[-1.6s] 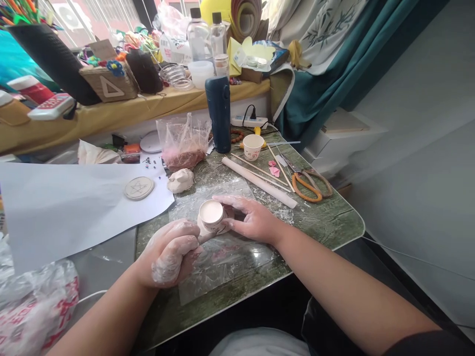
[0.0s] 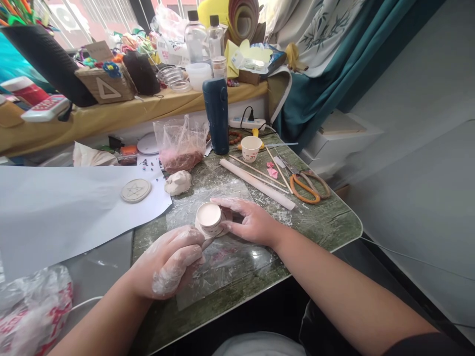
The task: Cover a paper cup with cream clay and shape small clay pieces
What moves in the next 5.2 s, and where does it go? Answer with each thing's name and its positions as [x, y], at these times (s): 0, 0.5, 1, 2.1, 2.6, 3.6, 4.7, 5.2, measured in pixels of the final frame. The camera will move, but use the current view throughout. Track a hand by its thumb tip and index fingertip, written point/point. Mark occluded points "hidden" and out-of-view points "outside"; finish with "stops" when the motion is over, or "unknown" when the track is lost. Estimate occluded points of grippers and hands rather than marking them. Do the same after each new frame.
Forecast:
clay sculpting knife: [206, 243] [195, 247] [187, 251] [203, 267] [206, 279] [207, 257] [212, 250] [215, 263]
left hand: [195, 254]/[205, 262] [194, 244]/[199, 249] [198, 247]/[204, 246] [209, 262]/[212, 259] [221, 278]/[221, 266] [208, 226]/[218, 213] [201, 221]/[217, 214] [203, 221]/[217, 213]
right hand: [222, 228]/[210, 202] [222, 227]/[211, 201] [223, 227]/[211, 202] [221, 228]/[209, 205] [220, 279]/[208, 259] [216, 269]/[205, 258] [217, 251]/[207, 246] [215, 260]/[207, 253]

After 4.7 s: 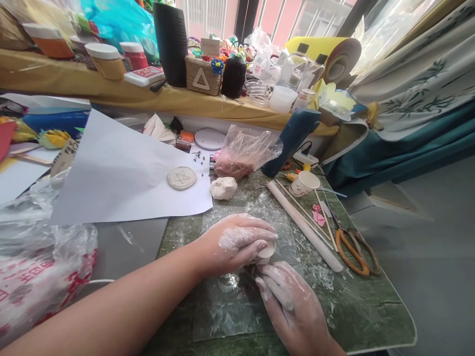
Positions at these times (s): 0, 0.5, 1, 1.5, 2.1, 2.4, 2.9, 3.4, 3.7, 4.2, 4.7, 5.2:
clay sculpting knife: [260, 282] [270, 305] [249, 293] [246, 280] [244, 286] [237, 289] [248, 286] [253, 287] [278, 285] [307, 252] [305, 229] [313, 242]
left hand: [263, 245]/[280, 245] [264, 245]/[279, 242] [266, 249]/[281, 238] [261, 243]/[281, 237] [265, 242]/[285, 236] [265, 242]/[286, 237] [264, 242]/[284, 237] [263, 242]/[285, 236] [266, 242]/[286, 236] [265, 242]/[284, 236] [257, 242]/[278, 235] [261, 241]/[283, 238]
right hand: [265, 286]/[257, 275] [269, 300]/[259, 285] [247, 305]/[240, 296] [237, 295]/[232, 290] [245, 285]/[234, 281] [237, 284]/[230, 284] [252, 282]/[242, 277] [260, 284]/[245, 281] [282, 288]/[264, 273] [302, 256]/[294, 251] [304, 234]/[296, 233] [320, 241]/[315, 244]

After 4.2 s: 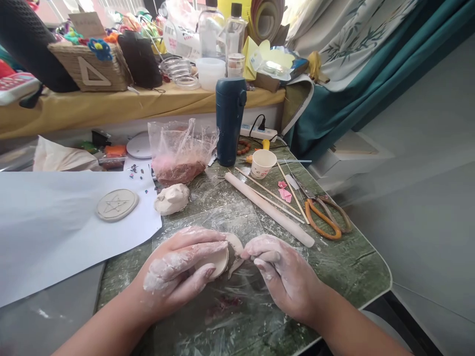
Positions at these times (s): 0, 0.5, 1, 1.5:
clay sculpting knife: [263, 257] [260, 228] [270, 241] [276, 239]
right hand: [259, 264]/[249, 262] [259, 235]/[251, 236] [278, 237]/[272, 243] [285, 233]/[282, 241]

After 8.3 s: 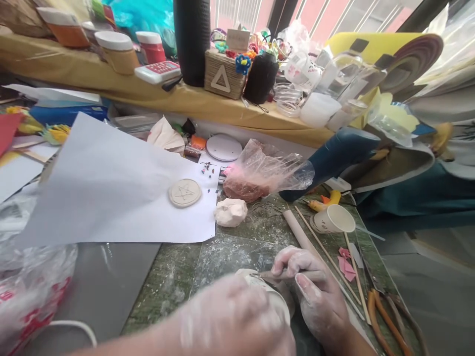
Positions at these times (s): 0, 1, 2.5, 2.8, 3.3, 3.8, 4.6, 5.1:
clay sculpting knife: [297, 277] [281, 276] [278, 273] [288, 268] [274, 269] [275, 267] [269, 272] [268, 269]
left hand: outside [223, 221]/[225, 222] [225, 224]/[227, 227] [225, 224]/[228, 227] [230, 230]/[231, 235] [230, 239]/[232, 242] stops
right hand: [295, 276]/[290, 284] [292, 275]/[285, 284] [282, 273]/[280, 286] [295, 261]/[291, 272] [280, 264]/[279, 276] [275, 266]/[275, 277] [275, 274]/[273, 283] [266, 272]/[266, 279]

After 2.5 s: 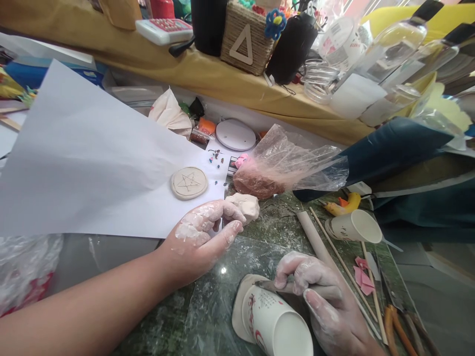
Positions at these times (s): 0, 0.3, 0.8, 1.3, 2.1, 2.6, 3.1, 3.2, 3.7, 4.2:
clay sculpting knife: [301, 289] [315, 285] [297, 284] [297, 282] [292, 289] [290, 285] [294, 297] [278, 295] [242, 247] [220, 285]
left hand: [238, 223]/[240, 228] [238, 224]/[241, 227] [242, 230]/[243, 236] [240, 240]/[242, 244] [241, 241]/[243, 247] [242, 242]/[244, 246] [262, 305]/[269, 279] [266, 303]/[264, 288] [251, 259]/[251, 244] [222, 294]/[239, 307]
right hand: [307, 291]/[301, 305] [326, 278]/[318, 290] [306, 280]/[301, 293] [299, 282]/[296, 293] [302, 294]/[297, 302] [290, 289]/[287, 296] [294, 306]/[283, 289] [280, 318]/[268, 303] [331, 305]/[314, 280] outside/[291, 319]

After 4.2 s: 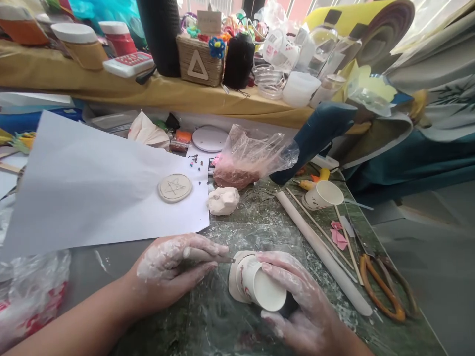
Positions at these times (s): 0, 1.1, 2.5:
clay sculpting knife: [204, 257] [237, 264] [234, 266]
left hand: [208, 264]/[220, 268] [227, 301]/[264, 283] [201, 330]/[232, 306]

